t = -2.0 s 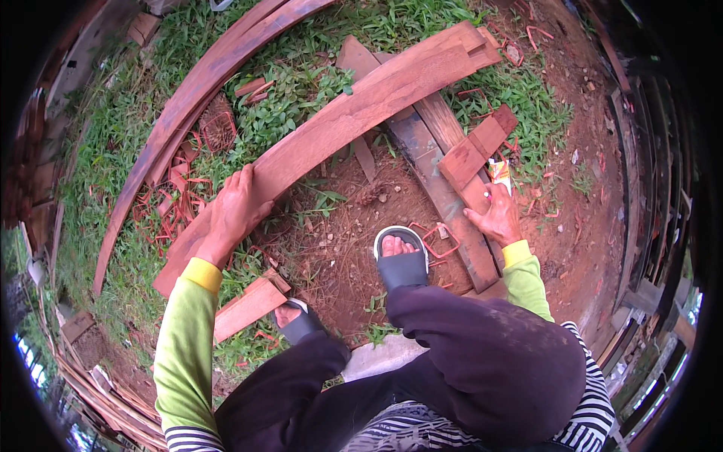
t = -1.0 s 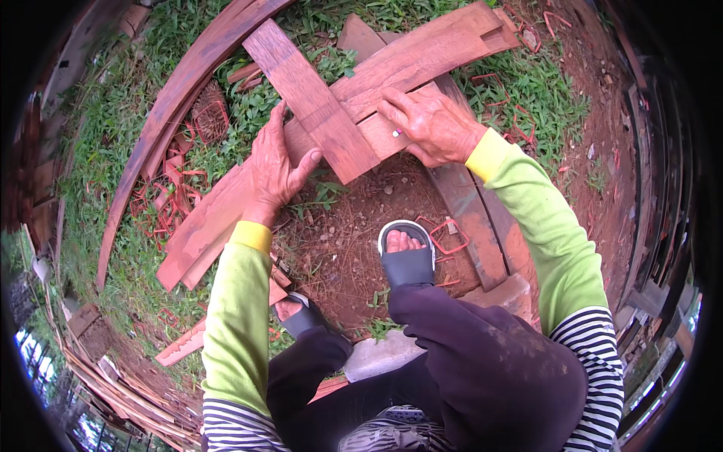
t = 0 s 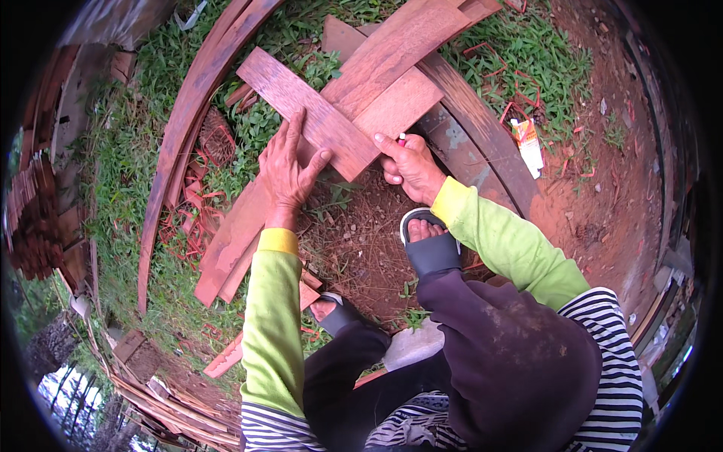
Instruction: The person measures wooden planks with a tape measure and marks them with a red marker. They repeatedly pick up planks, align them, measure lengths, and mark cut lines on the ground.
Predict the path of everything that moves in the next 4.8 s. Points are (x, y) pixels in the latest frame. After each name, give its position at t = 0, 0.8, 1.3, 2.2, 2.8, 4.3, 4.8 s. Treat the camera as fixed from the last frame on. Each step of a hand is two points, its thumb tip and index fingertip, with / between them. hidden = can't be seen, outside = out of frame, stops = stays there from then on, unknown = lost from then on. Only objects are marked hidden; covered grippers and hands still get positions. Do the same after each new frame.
red marker with white end: (401, 139) (403, 137) (405, 137) (397, 135) (402, 140) (341, 79) (349, 95)
right hand: (373, 134)/(389, 149) (376, 130)/(388, 143) (378, 129)/(388, 141) (374, 129)/(384, 142) (380, 134)/(384, 153) (331, 89)/(327, 86) (344, 102)/(340, 100)

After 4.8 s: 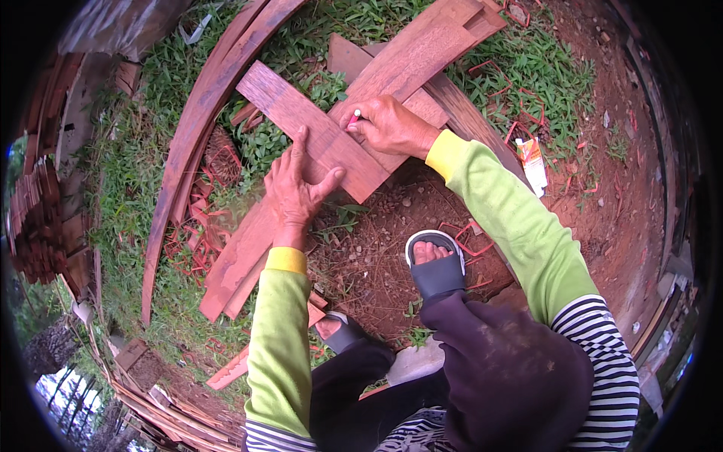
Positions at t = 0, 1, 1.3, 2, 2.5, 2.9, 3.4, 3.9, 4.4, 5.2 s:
L-shaped wooden try square: (336, 150) (336, 151) (334, 151) (333, 146) (343, 143) (520, 104) (504, 134) (504, 133) (506, 136) (504, 141)
red marker with white end: (355, 118) (339, 105) (340, 104) (454, 151) (430, 139) (548, 183) (526, 216) (525, 210) (524, 214) (524, 217)
reddish-brown wooden plank: (320, 138) (320, 138) (320, 138) (320, 138) (309, 164) (302, 177) (265, 226) (268, 342) (253, 360) (262, 348)
pale reddish wooden plank: hidden hidden hidden hidden hidden hidden (318, 162) (318, 162) (318, 162) (327, 147)
left hand: (344, 172)/(303, 129) (344, 172)/(303, 129) (344, 173)/(302, 129) (350, 168)/(308, 126) (347, 176)/(291, 134) (329, 182)/(292, 154) (260, 250)/(233, 206) (262, 355)/(242, 325) (256, 368)/(227, 348) (279, 259)/(250, 226)
right hand: (350, 125)/(346, 122) (334, 110)/(331, 107) (333, 111)/(330, 108) (437, 153)/(426, 157) (405, 132)/(410, 141) (560, 143)/(546, 145) (529, 186)/(510, 188) (529, 181)/(515, 187) (530, 185)/(514, 192) (536, 188)/(516, 194)

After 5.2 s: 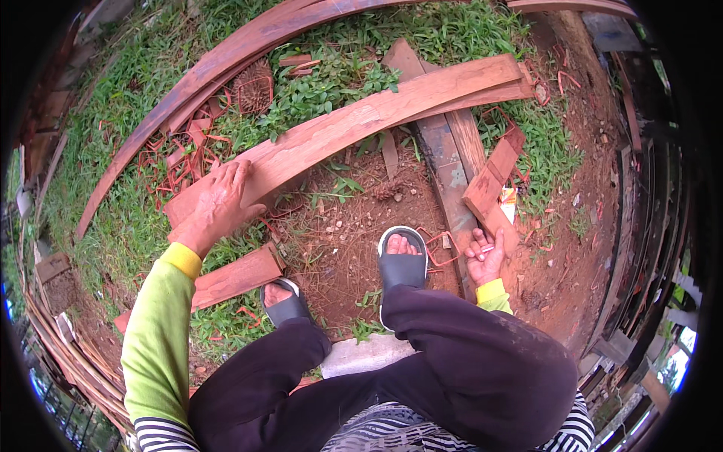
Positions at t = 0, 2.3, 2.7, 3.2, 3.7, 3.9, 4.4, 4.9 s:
L-shaped wooden try square: (488, 183) (506, 170) (506, 170) (506, 170) (506, 170) (506, 170) (487, 176) (437, 115)
red marker with white end: (486, 249) (488, 141) (497, 195) (499, 211) (492, 215) (494, 212) (495, 218) (459, 169)
pale reddish wooden plank: (337, 129) (88, 217) (297, 60) (364, 114) (342, 122) (340, 121) (334, 128) (338, 129)
right hand: (503, 228)/(484, 228) (465, 132)/(450, 126) (486, 192)/(480, 186) (486, 214)/(499, 197) (474, 231)/(495, 201) (479, 232)/(498, 201) (479, 234)/(497, 206) (456, 186)/(457, 140)

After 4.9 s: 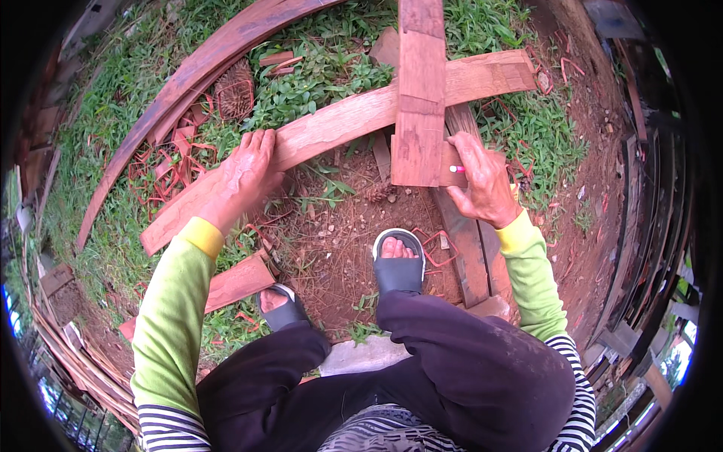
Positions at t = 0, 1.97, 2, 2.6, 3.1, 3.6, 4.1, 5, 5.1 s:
L-shaped wooden try square: (420, 124) (361, 120) (362, 121) (367, 120) (366, 119) (366, 119) (365, 118) stops
red marker with white end: (456, 168) (423, 151) (422, 151) stops
left hand: (274, 174)/(273, 129) (339, 151)/(317, 98) (342, 152)/(319, 97) (348, 146)/(328, 93) stops
right hand: (454, 185)/(453, 137) (402, 139)/(412, 154) (401, 140)/(411, 155) stops

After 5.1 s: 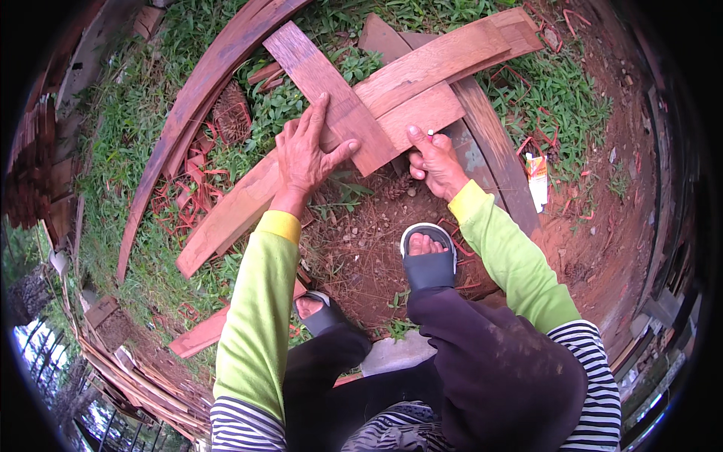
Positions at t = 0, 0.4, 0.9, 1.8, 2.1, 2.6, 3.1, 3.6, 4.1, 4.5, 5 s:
red marker with white end: (430, 134) (433, 135) (427, 137) (425, 137) (424, 137) (422, 138) (441, 155) (420, 100) (374, 79) stops
right hand: (409, 126)/(418, 143) (410, 128)/(421, 144) (407, 125)/(416, 147) (406, 125)/(415, 152) (405, 124)/(415, 153) (404, 125)/(413, 155) (426, 152)/(416, 163) (402, 95)/(392, 114) (359, 84)/(357, 81) stops

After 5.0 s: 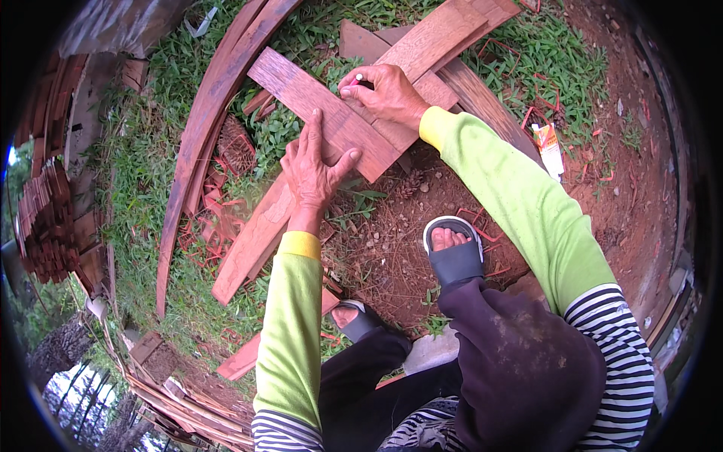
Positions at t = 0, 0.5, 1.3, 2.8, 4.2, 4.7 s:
L-shaped wooden try square: (347, 130) (347, 130) (348, 130) (346, 128) (540, 106) (534, 113)
red marker with white end: (356, 81) (353, 83) (358, 85) (439, 121) (572, 170) (563, 184)
pale reddish wooden plank: (330, 123) (330, 123) (330, 123) (326, 142) (275, 314) (267, 302)
left hand: (362, 154)/(316, 112) (362, 154)/(316, 112) (362, 154)/(317, 112) (352, 164)/(301, 127) (259, 350)/(237, 322) (273, 291)/(256, 273)
right hand: (343, 90)/(343, 88) (341, 91)/(341, 89) (346, 93)/(348, 92) (412, 115)/(425, 127) (578, 143)/(565, 144) (568, 156)/(558, 160)

